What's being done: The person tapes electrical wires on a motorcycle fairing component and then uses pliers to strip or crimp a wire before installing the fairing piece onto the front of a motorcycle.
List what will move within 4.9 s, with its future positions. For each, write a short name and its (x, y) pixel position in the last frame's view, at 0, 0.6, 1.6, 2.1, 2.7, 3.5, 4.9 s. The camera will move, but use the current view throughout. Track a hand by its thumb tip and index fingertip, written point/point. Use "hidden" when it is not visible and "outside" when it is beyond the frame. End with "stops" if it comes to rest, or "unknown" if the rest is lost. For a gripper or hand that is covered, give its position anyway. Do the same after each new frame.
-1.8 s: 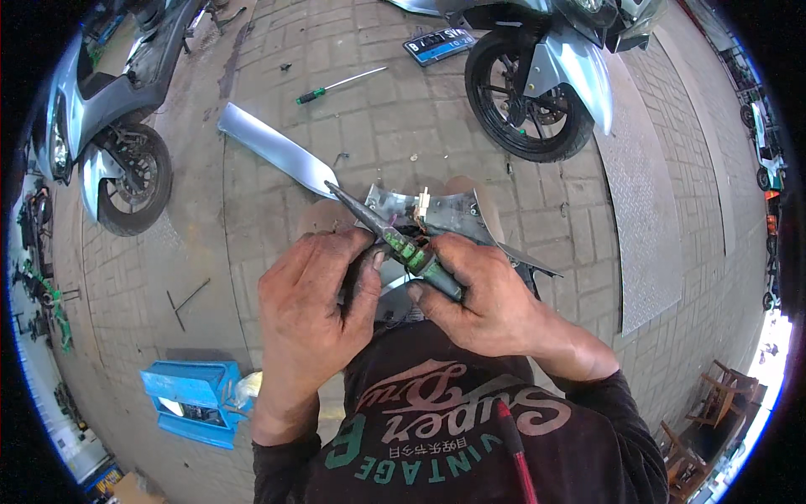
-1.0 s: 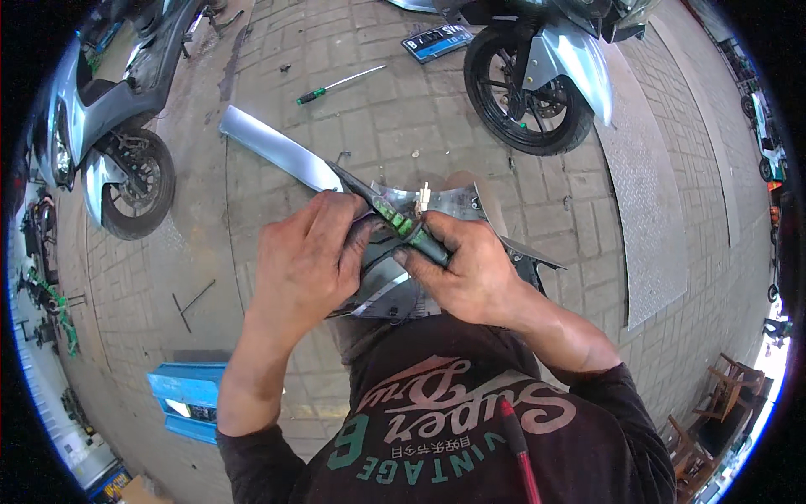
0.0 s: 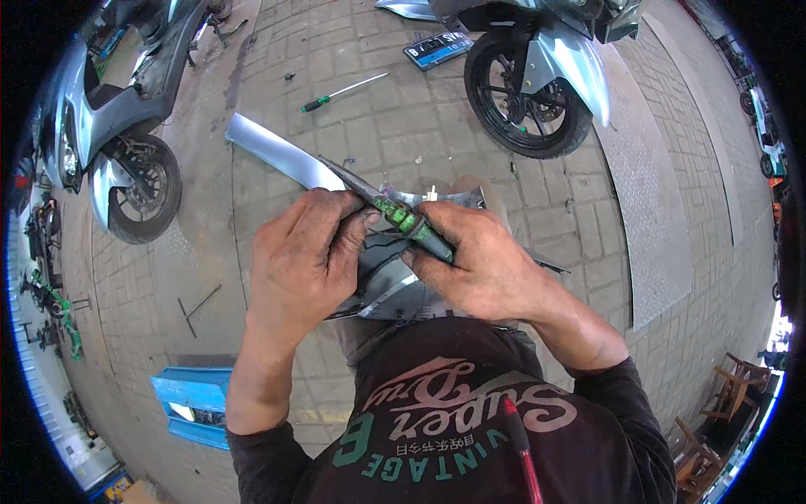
green-handled needle-nose pliers: (395, 213) (399, 167) (593, 230) (428, 301) (498, 287) (453, 284) (451, 217)
black cable with yellow wire tip: hidden hidden hidden (376, 330) (376, 330) (429, 298) (395, 213)
thin purple wire: (373, 205) (374, 161) (315, 216) (331, 275) (279, 261) (345, 220) hidden
left hand: (368, 216)/(358, 205) (377, 166)/(369, 157) (284, 206)/(287, 186) (297, 241)/(298, 229) (246, 257)/(246, 245) (307, 217)/(326, 198) (419, 215)/(397, 193)
right hand: (415, 258)/(428, 241) (412, 202)/(419, 199) (580, 247)/(586, 251) (443, 315)/(451, 297) (506, 300)/(510, 289) (462, 307)/(445, 284) (462, 247)/(481, 240)

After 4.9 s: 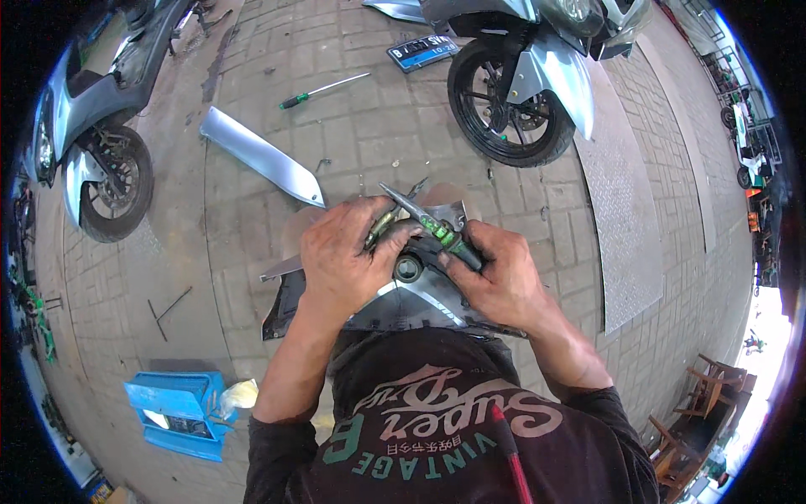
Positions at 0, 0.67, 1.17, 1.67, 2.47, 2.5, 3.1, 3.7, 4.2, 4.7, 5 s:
green-handled needle-nose pliers: (438, 229) (494, 198) (451, 241) (632, 194) (464, 284) (466, 286) (467, 301) (459, 286) (486, 294) (463, 315) (454, 303)
black cable with yellow wire tip: (382, 224) (450, 174) (396, 229) (356, 272) (420, 262) (424, 264) (423, 286) (429, 283) (385, 337) (386, 310) (417, 298)
left hand: (407, 228)/(386, 205) (409, 233)/(366, 177) (411, 239)/(393, 199) (367, 272)/(354, 255) (428, 296)/(415, 263) (426, 293)/(415, 264) (425, 310)/(420, 276) (420, 305)/(425, 276) (395, 353)/(398, 330) (401, 317)/(394, 292) (399, 319)/(401, 286)
right hand: (449, 260)/(468, 254) (487, 225)/(495, 224) (462, 266)/(478, 252) (634, 211)/(629, 189) (465, 292)/(475, 281) (466, 288)/(475, 280) (457, 318)/(473, 297) (445, 318)/(462, 298) (478, 296)/(489, 293) (446, 341)/(450, 313) (436, 327)/(448, 304)

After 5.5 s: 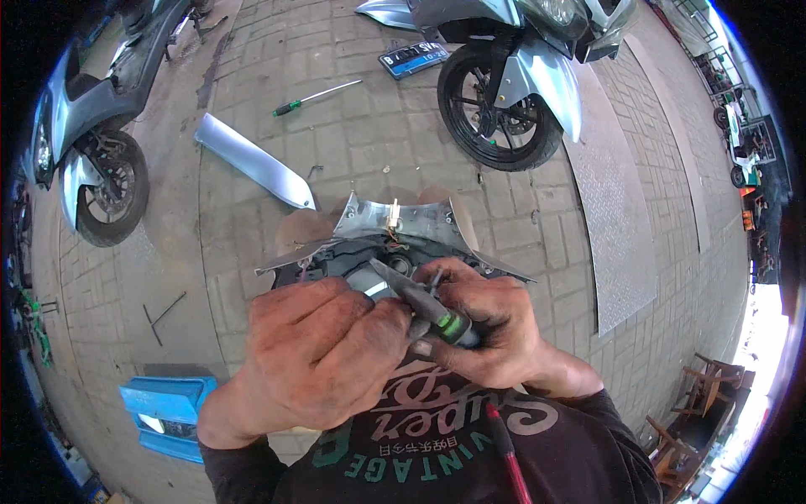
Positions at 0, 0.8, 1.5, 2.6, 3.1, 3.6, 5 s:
green-handled needle-nose pliers: (443, 320) (622, 225) (458, 306) (449, 328) (445, 294) (453, 325) (452, 297)
black cable with yellow wire tip: (414, 323) (385, 324) (422, 287) (411, 328) (418, 285) hidden (391, 305)
left hand: (391, 337)/(396, 311) (380, 341)/(372, 317) (413, 318)/(407, 285) (398, 339)/(401, 319) (388, 303)/(393, 269) (390, 324)/(390, 312) (392, 334)/(373, 301)
right hand: (421, 342)/(440, 326) (588, 247)/(600, 215) (450, 336)/(450, 304) (444, 351)/(467, 337) (433, 315)/(436, 300) (436, 348)/(441, 315) (444, 358)/(423, 317)

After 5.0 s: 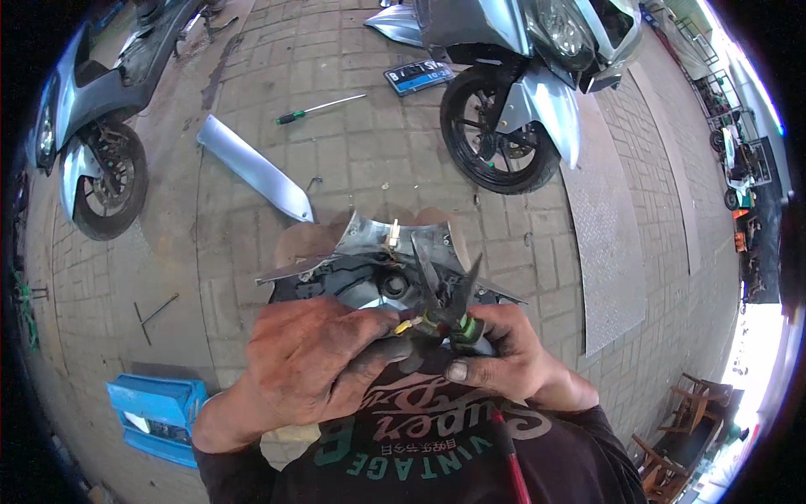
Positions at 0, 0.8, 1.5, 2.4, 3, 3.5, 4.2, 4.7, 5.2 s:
green-handled needle-nose pliers: (453, 321) (569, 266) (550, 297) (495, 281) (468, 270) (447, 274) (440, 283) stops
black cable with yellow wire tip: (399, 329) (439, 287) (423, 276) (438, 179) (390, 249) (414, 265) (402, 277) (384, 279) (396, 274)
left hand: (398, 355)/(384, 325) (434, 302)/(437, 274) (422, 293)/(406, 254) (417, 194)/(409, 170) (388, 263)/(376, 242) (398, 294)/(391, 264) (391, 295)/(380, 262) (396, 288)/(376, 259) (384, 301)/(369, 260)
right hand: (444, 377)/(425, 339) (569, 294)/(553, 278) (508, 351)/(497, 326) (457, 309)/(446, 275) (452, 300)/(448, 276) (434, 331)/(428, 295) (434, 332)/(434, 302) (433, 316)/(443, 300) (426, 317)/(427, 285)

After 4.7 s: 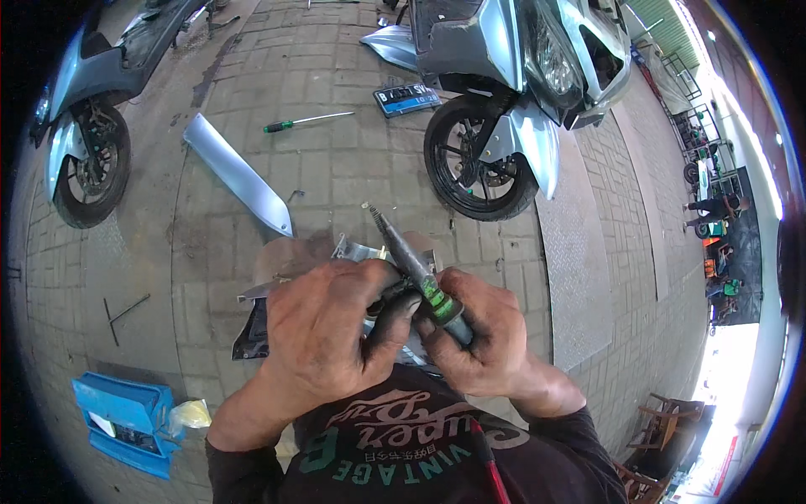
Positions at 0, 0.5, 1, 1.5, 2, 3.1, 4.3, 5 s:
green-handled needle-nose pliers: (432, 294) (433, 295) (427, 278) (424, 282) (448, 366) (434, 307) (428, 311) (430, 316)
black cable with yellow wire tip: (395, 291) (405, 287) (401, 274) hidden hidden (391, 303) (401, 307) (410, 314)
left hand: (403, 300)/(391, 271) (392, 312)/(383, 273) (385, 293)/(382, 256) (377, 299)/(383, 284) (394, 387)/(396, 373) (392, 319)/(382, 276) (388, 326)/(383, 300) (386, 342)/(385, 315)
right hand: (429, 329)/(439, 314) (423, 329)/(426, 299) (423, 311)/(432, 291) (425, 320)/(449, 311) (428, 384)/(449, 369) (415, 342)/(423, 317) (410, 331)/(420, 308) (410, 334)/(417, 313)

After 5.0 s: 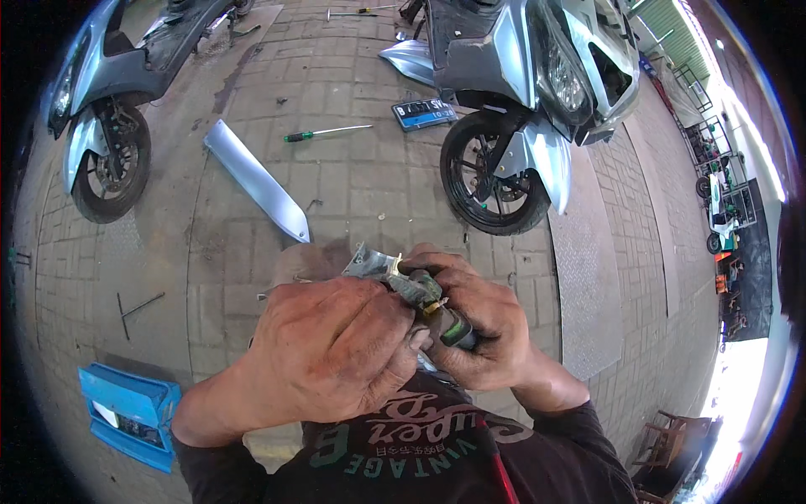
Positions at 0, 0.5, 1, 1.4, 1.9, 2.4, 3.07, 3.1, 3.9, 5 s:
green-handled needle-nose pliers: (443, 319) (444, 312) (437, 325) (427, 277) (458, 320) (466, 364) (451, 332) (453, 332) (450, 347) (434, 300)
black cable with yellow wire tip: (426, 312) (407, 323) (415, 336) (393, 283) (413, 322) (429, 353) (431, 327) (433, 327) (427, 349) (415, 304)
left hand: (402, 338)/(403, 312) (403, 333)/(402, 308) (393, 379)/(404, 348) (386, 303)/(376, 273) (395, 358)/(413, 335) (419, 376)/(426, 360) (415, 341)/(422, 316) (414, 341)/(422, 316) (416, 366)/(422, 343) (398, 315)/(412, 285)
right hand: (424, 335)/(431, 315) (417, 328)/(443, 313) (415, 336)/(433, 314) (422, 308)/(439, 292) (436, 336)/(452, 325) (451, 374)/(469, 362) (435, 347)/(444, 329) (436, 347)/(446, 329) (442, 376)/(442, 345) (439, 322)/(452, 301)

